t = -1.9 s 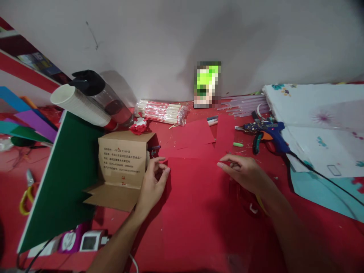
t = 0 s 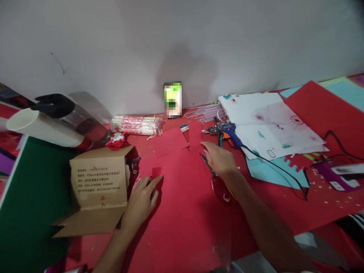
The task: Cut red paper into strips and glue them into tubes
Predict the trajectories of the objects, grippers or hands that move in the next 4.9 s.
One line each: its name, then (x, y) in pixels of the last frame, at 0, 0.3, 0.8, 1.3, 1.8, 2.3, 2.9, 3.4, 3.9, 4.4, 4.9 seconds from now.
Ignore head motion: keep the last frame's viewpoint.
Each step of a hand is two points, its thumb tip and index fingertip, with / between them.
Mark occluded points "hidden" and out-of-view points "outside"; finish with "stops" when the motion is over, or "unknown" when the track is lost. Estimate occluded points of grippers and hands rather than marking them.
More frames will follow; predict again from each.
red paper strip: (196, 135) (196, 135) (201, 141) (196, 139) (197, 140) (193, 152) (188, 145) (189, 133) (194, 136) stops
green pen: (208, 148) (209, 149) (210, 150) (211, 148) (213, 146) (194, 152) (188, 152) (196, 149) (195, 154) (194, 156) (191, 167)
right hand: (206, 150)/(201, 144) (208, 149)/(203, 144) (218, 150)/(210, 149) (202, 148)/(202, 150) (211, 146)/(208, 147) (204, 152)/(199, 152) (196, 155)/(191, 150) (198, 153)/(192, 145) (200, 157)/(193, 152) (195, 160)/(197, 157) (188, 161)/(182, 163)

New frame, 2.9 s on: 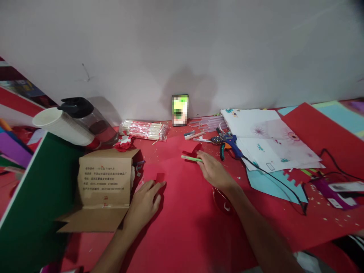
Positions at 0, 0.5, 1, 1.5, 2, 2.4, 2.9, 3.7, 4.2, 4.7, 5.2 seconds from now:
red paper strip: (192, 152) (193, 141) (198, 143) stops
green pen: (192, 159) (200, 156) (198, 162) (196, 163) (194, 171) (177, 168) (179, 168) (178, 171) (202, 159) (208, 160) (188, 190)
left hand: (155, 194)/(165, 184) (155, 193)/(165, 183) (155, 193)/(165, 184) (155, 194)/(165, 184) (156, 194)/(165, 185) (157, 194)/(166, 185) (157, 193)/(167, 183) (156, 193)/(166, 183) (156, 194)/(165, 183) (156, 195)/(164, 185) (168, 197)/(172, 189)
right hand: (200, 162)/(194, 157) (202, 160)/(196, 152) (203, 164)/(196, 159) (198, 167)/(199, 165) (193, 166)/(186, 168) (171, 172)/(166, 173) (173, 174)/(170, 175) (173, 177)/(175, 178) (196, 161)/(190, 158) (208, 159)/(201, 156) (175, 193)/(177, 192)

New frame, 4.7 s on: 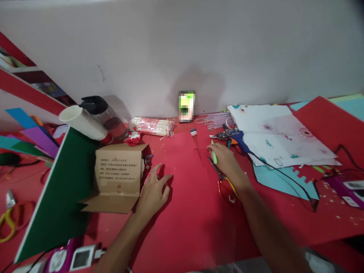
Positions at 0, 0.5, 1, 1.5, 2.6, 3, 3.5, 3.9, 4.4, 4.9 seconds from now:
large red paper sheet: (189, 200) (189, 200) (189, 200) (189, 200) (177, 177) (181, 176) (197, 177) (194, 172) (193, 173) (201, 175)
green pen: (214, 154) (194, 177) (197, 169) (188, 175) (209, 150) stops
left hand: (164, 185)/(172, 176) (175, 186)/(179, 179) (170, 178)/(170, 178) (171, 182)/(169, 184) (162, 176)/(162, 170) (155, 169)/(154, 166) (200, 169)/(189, 165) (185, 156)/(178, 159) (188, 158)/(182, 157) (207, 178)/(196, 177)
right hand: (214, 153)/(206, 150) (182, 183)/(183, 182) (188, 167)/(183, 175) (178, 180)/(180, 180) (191, 173)/(186, 164) (206, 170)/(198, 152) (208, 165)/(199, 152) unknown

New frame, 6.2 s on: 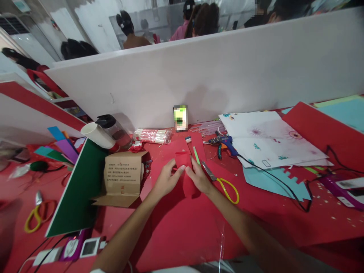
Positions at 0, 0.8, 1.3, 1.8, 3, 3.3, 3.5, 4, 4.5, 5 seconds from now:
large red paper sheet: (185, 173) (185, 176) (181, 175) (181, 190) (182, 172) (186, 176) (185, 173) (185, 173) (175, 187) (179, 188)
left hand: (184, 165)/(185, 167) (178, 165)/(176, 166) (176, 167)/(176, 168) (181, 180)/(178, 181) (173, 160)/(170, 161) (177, 165)/(176, 166) (177, 164)/(174, 169) (172, 166)/(164, 172) (158, 175)/(159, 181) (165, 173)/(167, 175)
right hand: (184, 165)/(180, 153) (181, 171)/(178, 160) (185, 170)/(182, 158) (186, 182)/(188, 182) (186, 178)/(181, 156) (184, 168)/(182, 159) (185, 166)/(182, 155) (193, 163)/(186, 158) (186, 167)/(183, 162) (182, 180)/(183, 176)

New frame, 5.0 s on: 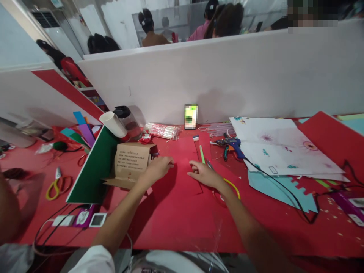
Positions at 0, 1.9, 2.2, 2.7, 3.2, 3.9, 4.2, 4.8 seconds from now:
large red paper sheet: (182, 180) (179, 188) stops
blue hot glue gun: (232, 143) (220, 142) (200, 160) (193, 160) (190, 160) (193, 159) (197, 158) (200, 158)
right hand: (186, 174)/(188, 170) (216, 152)/(219, 151) (197, 165)/(199, 164) (192, 165)/(198, 170) (189, 163)/(198, 168) (191, 163)/(200, 168) (195, 161)/(205, 168) (198, 162)/(208, 168)

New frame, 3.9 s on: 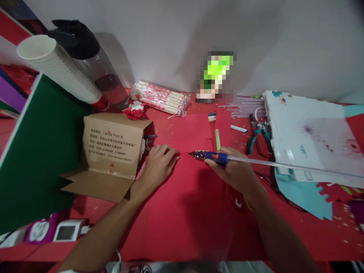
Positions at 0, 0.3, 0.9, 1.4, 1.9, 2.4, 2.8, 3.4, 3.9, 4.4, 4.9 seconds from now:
blue hot glue gun: (213, 157) (219, 156) (223, 157) (228, 166) (232, 181) (229, 172) (226, 171) (235, 184) (226, 186) (215, 187) (207, 153)
left hand: (179, 157)/(177, 155) (178, 157)/(177, 155) (178, 157)/(177, 154) (179, 157)/(177, 154) (179, 157)/(176, 153) (174, 150)/(173, 149) stops
right hand: (206, 159)/(216, 164) (213, 158)/(223, 166) (217, 159)/(226, 166) (221, 167)/(229, 173) (226, 181)/(238, 187) (222, 173)/(233, 175) (221, 172)/(225, 173) (229, 186)/(242, 192) (220, 188)/(235, 194) (210, 188)/(224, 193) (201, 153)/(211, 158)

